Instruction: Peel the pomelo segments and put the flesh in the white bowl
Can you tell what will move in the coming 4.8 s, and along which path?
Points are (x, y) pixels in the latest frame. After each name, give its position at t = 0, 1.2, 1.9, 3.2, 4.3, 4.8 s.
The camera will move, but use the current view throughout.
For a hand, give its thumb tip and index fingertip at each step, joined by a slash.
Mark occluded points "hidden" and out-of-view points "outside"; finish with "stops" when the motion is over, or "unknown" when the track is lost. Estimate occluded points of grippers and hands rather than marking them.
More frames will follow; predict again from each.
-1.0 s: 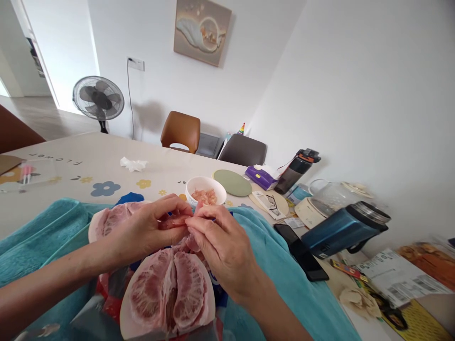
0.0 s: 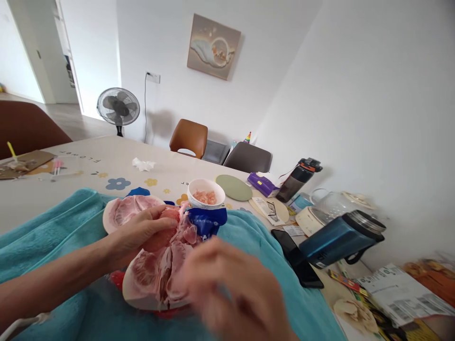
pink pomelo segment: (168, 220) (167, 212) (164, 217) (165, 222) (153, 211) (151, 220)
left hand: (181, 222)/(179, 221) (172, 216)/(175, 215) (170, 222)/(173, 208) (167, 226)/(176, 214) (167, 212)/(167, 210) (160, 207)/(168, 200)

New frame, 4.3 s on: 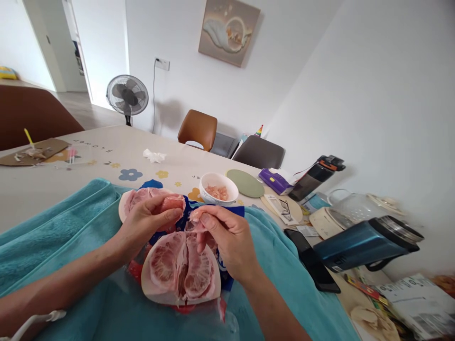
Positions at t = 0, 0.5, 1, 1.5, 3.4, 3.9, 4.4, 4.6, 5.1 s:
pink pomelo segment: (171, 207) (169, 216) (174, 220) (173, 230) (194, 208) (190, 212) (189, 217) stops
left hand: (185, 209)/(184, 206) (179, 204)/(185, 196) (190, 220)/(194, 220) (188, 207)/(189, 211) (200, 215)/(204, 197) (195, 219)/(199, 180) (189, 223)/(200, 180) (191, 223)/(199, 180) (193, 227)/(194, 175)
right hand: (201, 213)/(192, 217) (202, 214)/(195, 222) (198, 222)/(190, 238) (201, 213)/(192, 218) (208, 211)/(205, 200) (212, 213)/(202, 205) (212, 214)/(203, 216) (214, 214)/(205, 215) (212, 219)/(203, 222)

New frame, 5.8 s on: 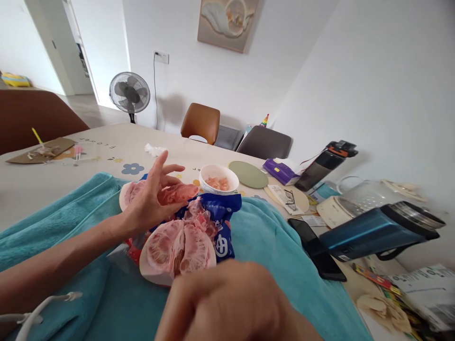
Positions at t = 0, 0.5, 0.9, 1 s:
pink pomelo segment: (178, 194) (187, 204) stops
left hand: (187, 202)/(170, 149) (190, 212)/(178, 154) (192, 213)/(183, 165) (192, 213)/(185, 166)

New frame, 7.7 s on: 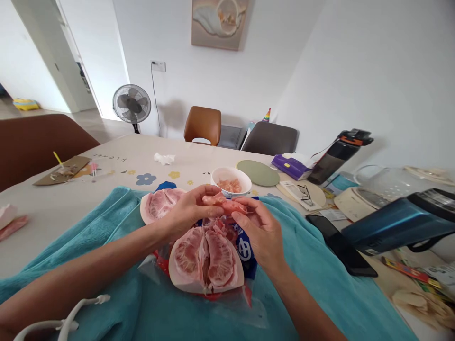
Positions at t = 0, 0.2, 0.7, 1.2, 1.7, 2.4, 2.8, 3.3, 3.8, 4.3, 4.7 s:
pink pomelo segment: (223, 205) (224, 207) (223, 209) (223, 209) (225, 216) (232, 219) (227, 219) (226, 215) (227, 221) (229, 224) (230, 224)
left hand: (226, 208)/(225, 193) (223, 202)/(226, 195) (226, 208)/(221, 203) (224, 203)/(226, 203) (230, 209)/(235, 211) (235, 225)/(238, 213) (231, 216)/(236, 217) (222, 225)/(227, 202) (228, 232)/(237, 210) (228, 237)/(237, 213) (225, 231)/(233, 213)
right hand: (233, 211)/(233, 203) (234, 216)/(236, 206) (244, 216)/(239, 214) (241, 217)/(239, 218) (242, 209)/(237, 211) (240, 220)/(234, 219) (238, 220)/(238, 223) (234, 228)/(231, 206) (232, 228)/(229, 212) (236, 227)/(228, 216) (233, 229)/(226, 214)

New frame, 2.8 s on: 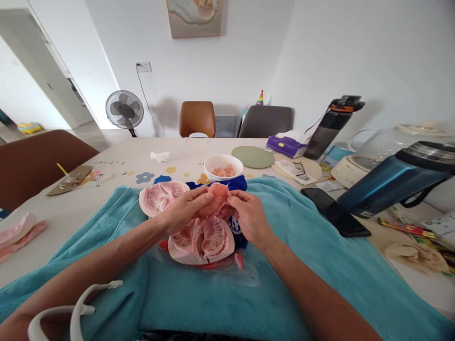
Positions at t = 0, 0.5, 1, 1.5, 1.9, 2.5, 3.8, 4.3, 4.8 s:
pink pomelo segment: (215, 198) (214, 194) (215, 200) (218, 203) (220, 203) (217, 201) (218, 201) (209, 201) (202, 197)
left hand: (216, 193)/(223, 195) (212, 204)/(214, 183) (216, 208)/(224, 189) (217, 213)/(225, 192) (215, 209)/(222, 193) (216, 208)/(220, 194) (216, 207)/(223, 195) (214, 199)/(220, 203) (212, 188)/(217, 190)
right hand: (224, 197)/(225, 200) (220, 204)/(218, 187) (219, 205)/(218, 192) (224, 204)/(218, 196) (221, 206)/(215, 195) (220, 204)/(214, 194) (225, 205)/(216, 200) (224, 201)/(226, 204) (216, 189)/(216, 189)

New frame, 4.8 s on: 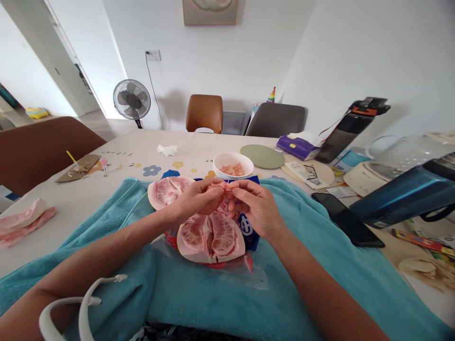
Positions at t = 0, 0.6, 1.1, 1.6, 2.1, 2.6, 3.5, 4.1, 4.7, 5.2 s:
pink pomelo segment: (215, 196) (204, 190) (213, 190) (203, 196) (201, 196) (205, 193) (203, 198) (204, 205) (206, 199) (206, 197)
left hand: (226, 187)/(230, 190) (216, 176)/(216, 181) (220, 185)/(217, 187) (221, 180)/(216, 185) (220, 177)/(213, 184) (221, 178)/(218, 186) (216, 179)/(218, 181) (221, 188)/(221, 196) (216, 186)/(218, 188) (217, 189)/(222, 182)
right hand: (232, 189)/(230, 189) (222, 176)/(221, 176) (222, 184)/(215, 183) (225, 176)/(221, 177) (230, 173)/(229, 170) (237, 153)/(238, 158) (221, 181)/(217, 178) (227, 183)/(227, 187) (239, 144)/(238, 144) (235, 151)/(230, 148)

